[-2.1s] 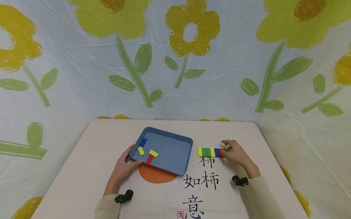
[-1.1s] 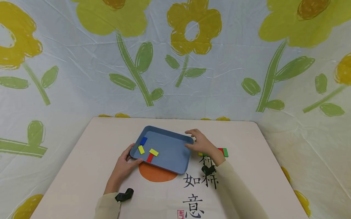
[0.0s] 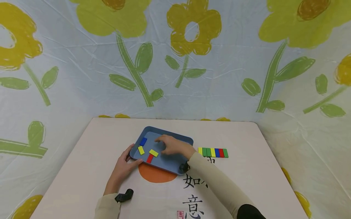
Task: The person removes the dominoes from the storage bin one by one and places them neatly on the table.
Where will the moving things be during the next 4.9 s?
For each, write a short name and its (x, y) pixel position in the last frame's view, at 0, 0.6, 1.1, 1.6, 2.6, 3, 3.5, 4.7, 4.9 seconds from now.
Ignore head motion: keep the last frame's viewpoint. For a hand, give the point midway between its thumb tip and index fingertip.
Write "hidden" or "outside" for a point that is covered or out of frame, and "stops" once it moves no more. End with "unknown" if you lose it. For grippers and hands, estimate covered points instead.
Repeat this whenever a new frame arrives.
yellow domino: (154, 153) (154, 153) (154, 152) (153, 153) (166, 146) (179, 146) (205, 150) (231, 155) (231, 154)
right hand: (157, 148) (153, 151) (153, 152) (153, 153) (165, 148) (178, 148) (205, 151) (232, 156) (231, 155)

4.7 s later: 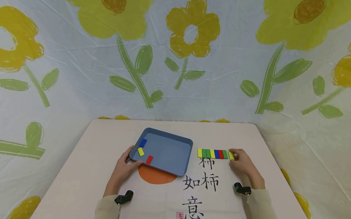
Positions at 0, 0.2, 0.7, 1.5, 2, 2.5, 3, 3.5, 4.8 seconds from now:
right hand: (231, 157) (230, 156) (230, 156) (229, 156) (229, 156) (229, 156) (231, 156) (223, 144) (152, 143)

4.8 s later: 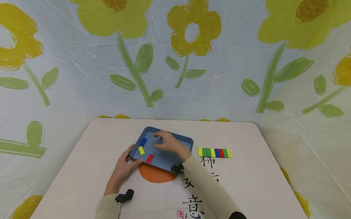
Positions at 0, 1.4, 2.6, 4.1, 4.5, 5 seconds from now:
blue domino: (144, 142) (144, 142) (152, 142) (159, 146) stops
yellow domino: (141, 150) (150, 149) stops
right hand: (153, 142) (149, 149) (154, 142) (160, 147) (159, 144) (158, 146)

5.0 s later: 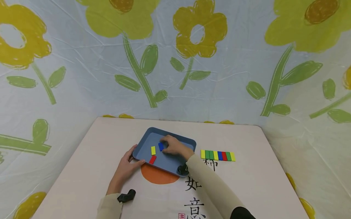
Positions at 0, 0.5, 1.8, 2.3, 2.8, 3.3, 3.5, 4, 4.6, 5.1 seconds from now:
blue domino: (161, 147) (161, 147) (213, 148) (234, 156) (238, 157) stops
right hand: (161, 147) (160, 148) (213, 150) (234, 157) (238, 159) (238, 159) (238, 159) (238, 159) (224, 143) (188, 137)

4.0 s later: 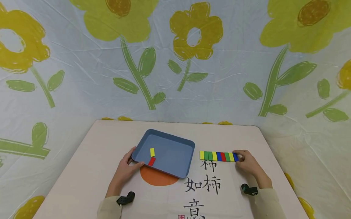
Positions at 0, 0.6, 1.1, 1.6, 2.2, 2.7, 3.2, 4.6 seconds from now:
yellow domino: (152, 152) (152, 152) (152, 152) (152, 152) (152, 152) (152, 152) (155, 150) (199, 144)
right hand: (236, 159) (222, 144) (187, 138) (161, 144) (153, 150) (152, 152) (153, 151) (199, 145)

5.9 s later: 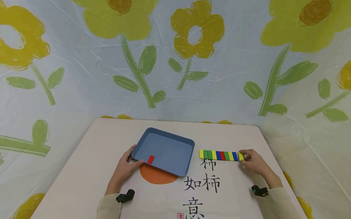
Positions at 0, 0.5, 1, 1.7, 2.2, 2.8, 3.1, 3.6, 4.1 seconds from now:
red domino: (151, 159) (151, 159) (151, 159) (151, 159) (151, 159) (151, 159) (151, 159) (151, 160) (157, 151)
right hand: (241, 159) (240, 159) (239, 159) (228, 142) (191, 137) (159, 145) (154, 152) (151, 157) (158, 149)

